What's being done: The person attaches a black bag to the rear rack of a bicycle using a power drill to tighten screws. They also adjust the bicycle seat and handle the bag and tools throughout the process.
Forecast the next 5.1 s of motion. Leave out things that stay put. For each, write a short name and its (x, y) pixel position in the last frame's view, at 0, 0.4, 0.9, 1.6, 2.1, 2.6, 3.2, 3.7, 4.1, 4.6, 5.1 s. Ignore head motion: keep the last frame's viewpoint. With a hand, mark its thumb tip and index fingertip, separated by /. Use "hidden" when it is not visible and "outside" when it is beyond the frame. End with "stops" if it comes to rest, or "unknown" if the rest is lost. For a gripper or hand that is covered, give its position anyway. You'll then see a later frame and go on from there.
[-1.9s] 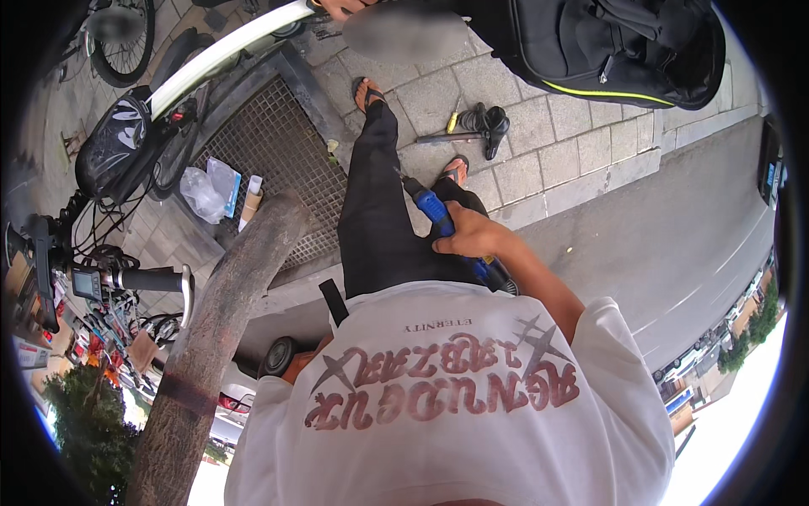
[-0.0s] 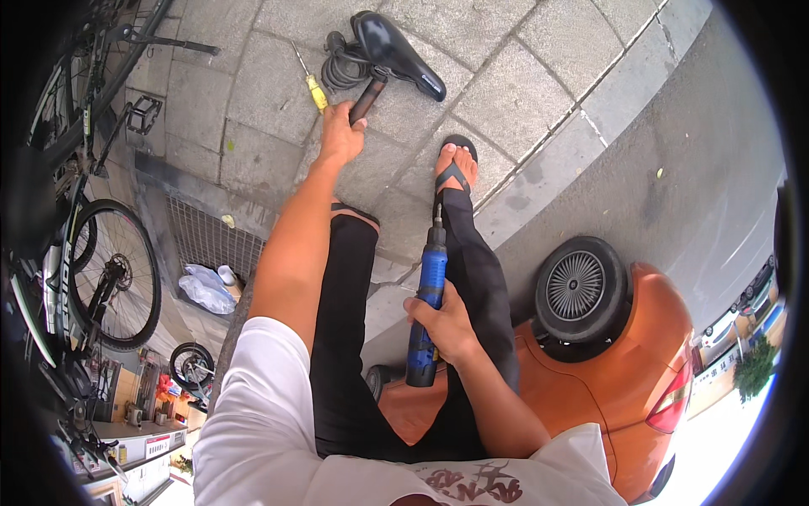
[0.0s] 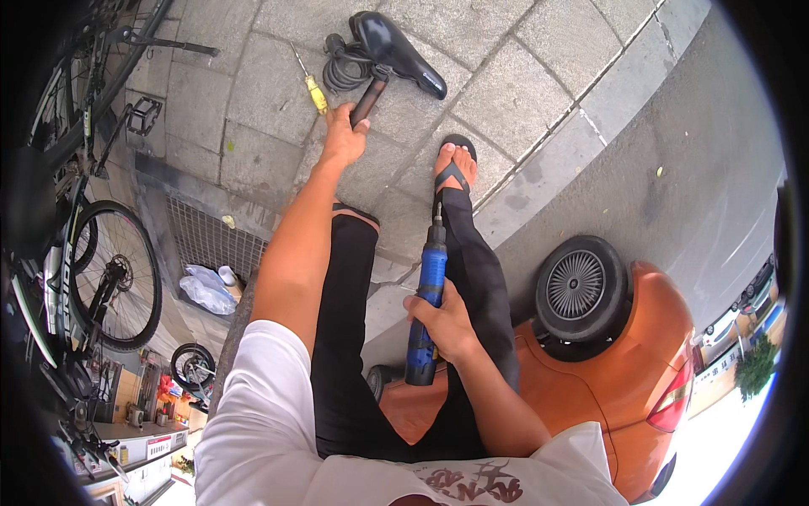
blue cordless drill: (430, 297) (458, 293) (451, 294) (430, 278) (407, 268) (407, 310) (264, 373) (148, 388) (65, 357) (45, 322) (44, 313)
black bicycle seat with post: (389, 57) (473, 140) (470, 73) stops
left hand: (375, 124)/(363, 106) (437, 195)/(431, 174) (373, 102)/(367, 83) (385, 193)/(376, 177) (388, 255)/(394, 249) (357, 285)/(373, 275) (256, 373)/(274, 348) (151, 401)/(145, 376) (63, 363)/(60, 341) (41, 322)/(43, 304) (38, 313)/(45, 299)
right hand: (410, 301)/(422, 289) (447, 276)/(457, 271) (443, 280)/(451, 274) (417, 272)/(427, 266) (388, 274)/(401, 265) (385, 313)/(398, 295) (264, 398)/(248, 347) (110, 291)/(129, 262) unknown

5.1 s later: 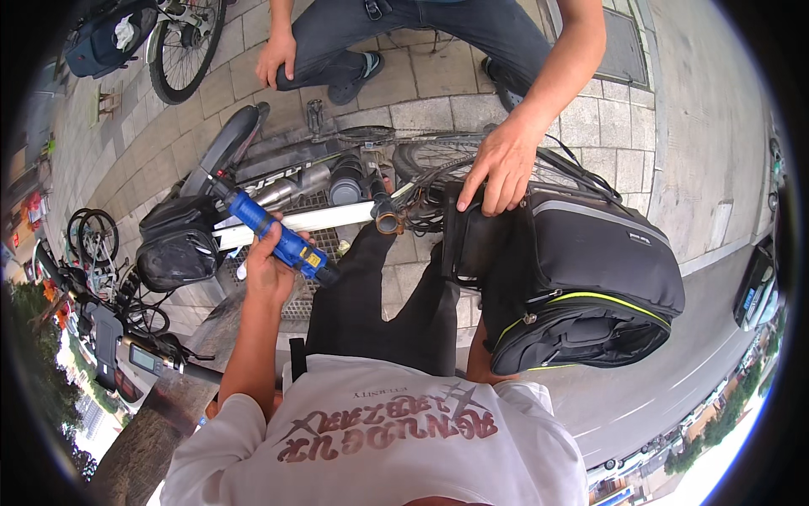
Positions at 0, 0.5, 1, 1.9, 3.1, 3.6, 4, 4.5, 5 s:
blue cordless drill: (272, 233) (272, 243) (274, 257) (277, 237) (366, 399) (392, 415) (405, 417) stops
left hand: (271, 228)/(278, 220) (278, 234)/(280, 230) (280, 245)/(283, 240) (279, 226)/(283, 218) (374, 400)/(377, 393) (382, 414)/(394, 408) (381, 400)/(396, 405) (374, 393)/(383, 401) (371, 393)/(379, 400)
right hand: (512, 68)/(496, 63) (487, 252)/(476, 250) (493, 190)/(482, 188) (467, 247)/(456, 246) (376, 394)/(357, 379) (410, 418)/(400, 405) (420, 422)/(416, 408) (414, 421)/(413, 408) (409, 421)/(410, 410)

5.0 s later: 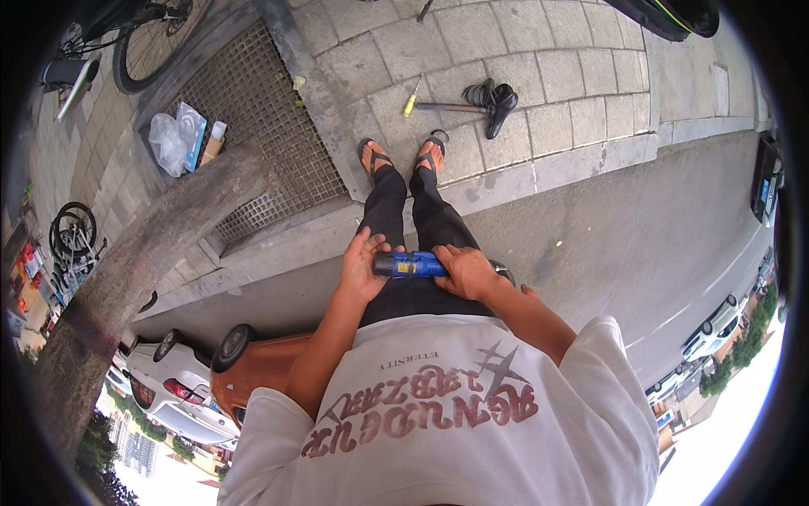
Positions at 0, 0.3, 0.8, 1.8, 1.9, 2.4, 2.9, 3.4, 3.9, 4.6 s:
blue cordless drill: (421, 264) (418, 267) (413, 271) (417, 258) (418, 255) (428, 227) (410, 107) outside outside hidden
left hand: (365, 228)/(381, 240) (363, 230)/(379, 242) (362, 235)/(377, 247) (368, 222)/(381, 233) (368, 218)/(382, 231) (371, 183)/(389, 198) (332, 45)/(364, 59) outside outside outside
right hand: (440, 277)/(438, 255) (435, 280)/(434, 256) (431, 283)/(434, 263) (434, 272)/(442, 251) (436, 270)/(444, 249) (446, 247)/(453, 219) (432, 143)/(443, 104) outside outside unknown

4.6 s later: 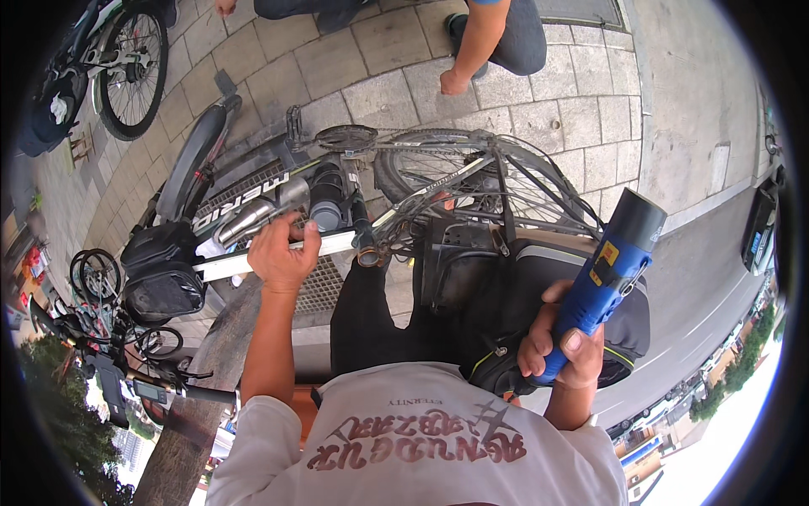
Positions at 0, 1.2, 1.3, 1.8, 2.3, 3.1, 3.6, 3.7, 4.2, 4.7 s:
blue cordless drill: (599, 286) (601, 275) (601, 275) (604, 274) (599, 272) (589, 268) (592, 266) (594, 265) (594, 252) (600, 245)
left hand: (310, 223)/(299, 217) (331, 245)/(319, 239) (330, 246)/(318, 240) (330, 244)/(317, 240) (329, 238)/(317, 237) (323, 223)/(311, 226) (322, 225)/(310, 226) (323, 226)/(311, 227) (325, 224)/(313, 226) (317, 185)/(338, 166)
right hand: (576, 340)/(553, 290) (602, 305)/(575, 273) (602, 308)/(574, 275) (606, 309)/(576, 275) (607, 302)/(572, 268) (600, 277)/(561, 252) (606, 283)/(565, 257) (607, 285)/(566, 258) (609, 271)/(567, 248) (612, 255)/(576, 239)

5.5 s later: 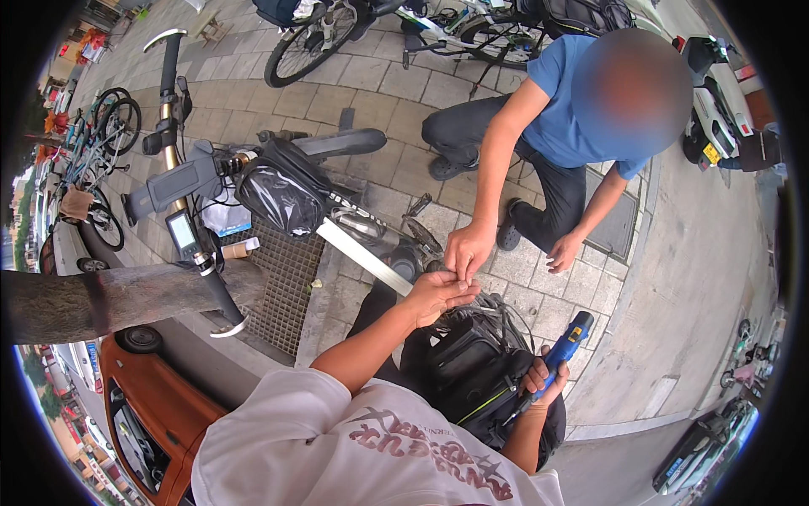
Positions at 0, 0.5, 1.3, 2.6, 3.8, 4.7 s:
blue cordless drill: (560, 354) (567, 359) (521, 268) (381, 287) (457, 241) (448, 253)
small metal screw: (465, 283) (457, 301) (420, 319) (445, 340) (465, 317) (464, 318)
left hand: (465, 282)/(472, 280) (445, 301)/(453, 299) (416, 321)/(420, 320) (443, 346)/(448, 342) (466, 328)/(461, 314) (466, 329)/(459, 313)
right hand: (567, 362)/(548, 349) (575, 364)/(555, 352) (497, 291)/(502, 269) (376, 308)/(382, 296) (441, 247)/(446, 235) (432, 254)/(436, 246)

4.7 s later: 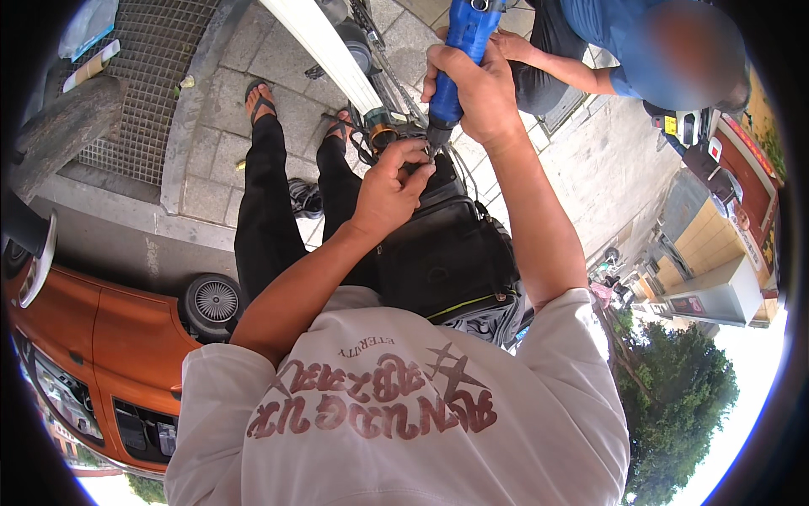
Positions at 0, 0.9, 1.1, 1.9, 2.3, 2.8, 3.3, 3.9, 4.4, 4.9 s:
blue cordless drill: (460, 57) (429, 40) (428, 34) (405, 38) (398, 42) (402, 46) (412, 48) (538, 93) (612, 266) (380, 301)
left hand: (431, 172)/(423, 146) (438, 158)/(420, 133) (439, 153)/(422, 127) (422, 154)/(413, 125) (433, 197)/(414, 149) (428, 215)/(428, 166) (428, 215)/(429, 166) (314, 199)/(314, 185) (281, 178)/(286, 167) (204, 167)/(210, 154)
right hand: (437, 50)/(437, 38) (408, 60)/(429, 52) (408, 58)/(429, 47) (395, 73)/(414, 54) (387, 74)/(405, 55) (390, 74)/(406, 60) (398, 79)/(404, 76) (529, 75)/(517, 55) (585, 281)/(579, 221) (349, 342)/(369, 309)

